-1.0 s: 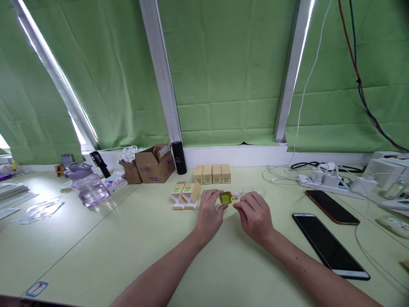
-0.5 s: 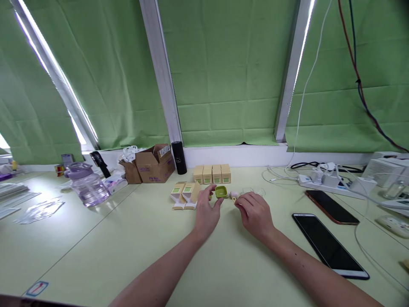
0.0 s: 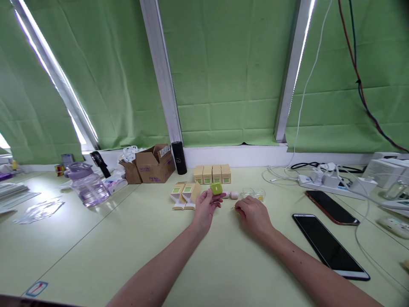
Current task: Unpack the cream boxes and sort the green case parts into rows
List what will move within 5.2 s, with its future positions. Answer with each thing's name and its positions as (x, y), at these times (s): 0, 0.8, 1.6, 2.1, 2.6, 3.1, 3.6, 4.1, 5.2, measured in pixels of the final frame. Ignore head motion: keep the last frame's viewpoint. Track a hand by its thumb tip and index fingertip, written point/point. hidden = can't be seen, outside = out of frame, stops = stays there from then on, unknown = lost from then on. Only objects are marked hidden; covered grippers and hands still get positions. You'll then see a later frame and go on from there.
green square case lid: (216, 188) (222, 191) (226, 214) stops
small yellow clip: (235, 205) (236, 210) (237, 209) (236, 209) (236, 209) (236, 209) (236, 209) (236, 209) (221, 196)
left hand: (214, 188)/(217, 193) (223, 195)/(219, 200) (224, 209)/(222, 205) (217, 199)/(218, 189) (237, 198)/(236, 195) (240, 197)/(237, 195) (223, 198)/(224, 195) (228, 196)/(227, 195) (209, 200)/(211, 191)
right hand: (242, 208)/(238, 212) (241, 213)/(243, 214) (242, 213)/(243, 214) (243, 213)/(242, 214) (242, 212)/(242, 213) (249, 201)/(248, 199) (250, 205)/(247, 204) (247, 206)/(245, 206) (226, 192)/(222, 194)

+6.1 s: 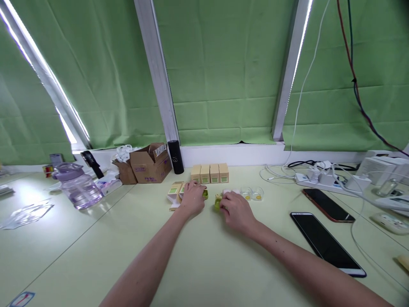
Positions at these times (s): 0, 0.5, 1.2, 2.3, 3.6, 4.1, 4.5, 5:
green square case lid: (219, 205) (208, 194) stops
left hand: (203, 198)/(207, 191) (196, 198)/(200, 189) (196, 198)/(200, 187) (217, 197)/(218, 195) (191, 199)/(190, 183) (189, 200)/(188, 185) (191, 194)/(193, 185) (218, 183)/(220, 176)
right hand: (224, 207)/(222, 211) (213, 194)/(210, 197) (221, 195)/(218, 195) (225, 208)/(225, 206) (227, 210)/(227, 213) stops

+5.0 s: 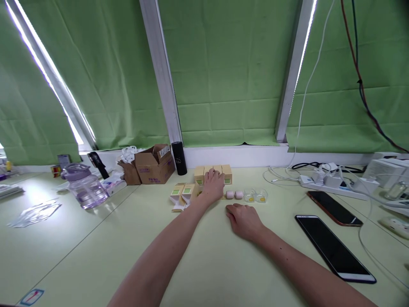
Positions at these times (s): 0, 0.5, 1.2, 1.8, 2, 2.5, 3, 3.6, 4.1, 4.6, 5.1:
cream box with green label: (227, 174) (227, 174) (232, 172) (221, 213) (222, 214) (222, 214) (224, 213) (227, 212) (227, 211) (224, 206) (222, 207)
left hand: (222, 184)/(224, 177) (222, 181)/(225, 173) (229, 174)/(232, 167) (217, 217)/(223, 207) (216, 221)/(222, 200) (213, 215)/(219, 201) (216, 216)/(218, 200) (220, 219)/(216, 199) (228, 223)/(219, 205) (221, 214)/(218, 202) (219, 213)/(223, 209)
right hand: (230, 213)/(231, 215) (231, 213)/(232, 215) (231, 214)/(232, 215) (239, 207)/(240, 210) (239, 208)/(240, 210) (241, 209)/(240, 211) (238, 221)/(235, 224) (242, 215)/(236, 212) (241, 215)/(239, 219) (242, 203)/(241, 201) (234, 217)/(230, 208)

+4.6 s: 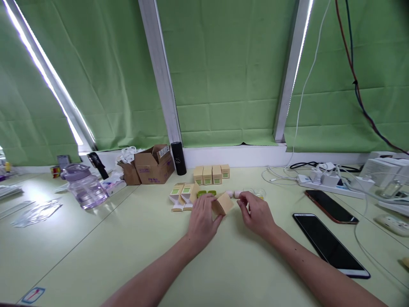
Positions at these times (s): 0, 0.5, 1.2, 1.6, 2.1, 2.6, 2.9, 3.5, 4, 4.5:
left hand: (220, 212)/(217, 200) (217, 211)/(221, 207) (220, 216)/(222, 212) (222, 218)/(223, 212) (223, 218)/(221, 205) (223, 218)/(223, 202) (223, 219)/(222, 197) (224, 221)/(220, 197) (225, 221)/(220, 197) (223, 222)/(229, 199)
right hand: (241, 201)/(239, 200) (232, 215)/(228, 206) (234, 220)/(228, 212) (234, 219)/(230, 212) (237, 203)/(235, 199) (246, 195)/(243, 189) (247, 206)/(231, 198) (238, 205)/(233, 200) (235, 212)/(232, 209) (232, 209)/(234, 214)

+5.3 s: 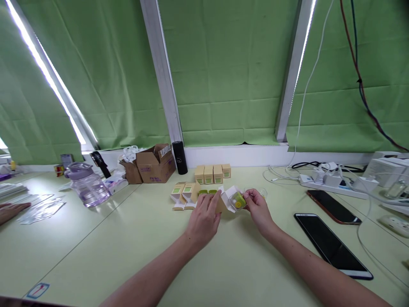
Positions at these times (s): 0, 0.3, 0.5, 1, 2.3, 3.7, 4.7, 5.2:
cream box with green label: (222, 202) (214, 193) (216, 193) (219, 196) (227, 197) (225, 199) (226, 198) (231, 199)
clear case with green lid: (238, 201) (240, 201) (238, 207) (237, 210) (236, 214) stops
left hand: (218, 211)/(221, 189) (213, 203)/(208, 182) (215, 203)/(205, 182) (215, 199)/(213, 191) (225, 210)/(221, 193) (225, 216)/(221, 195) (226, 211)/(220, 197) (226, 212)/(221, 195)
right hand: (243, 192)/(245, 198) (244, 191)/(246, 197) (238, 197)/(241, 203) (237, 203)/(235, 201) (233, 200)/(233, 194) stops

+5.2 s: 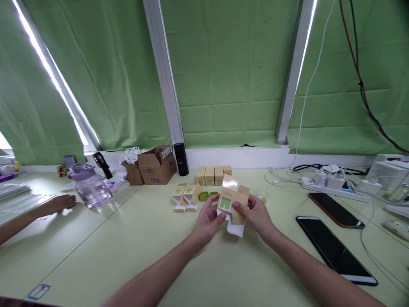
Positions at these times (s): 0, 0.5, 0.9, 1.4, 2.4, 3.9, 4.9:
cream box with green label: (233, 201) (233, 204) (222, 193) (225, 208) (185, 225) (186, 221) (186, 221)
left hand: (227, 214)/(223, 197) (228, 209)/(225, 204) (216, 202)/(213, 204) (208, 207)/(218, 209) (181, 222)/(170, 230) (234, 224)/(238, 212) (240, 221)/(241, 208)
right hand: (233, 201)/(234, 197) (232, 204)/(234, 199) (243, 197)/(239, 197) (244, 198)/(241, 200) (242, 199)/(239, 201) (252, 199)/(247, 188) (247, 206)/(242, 203)

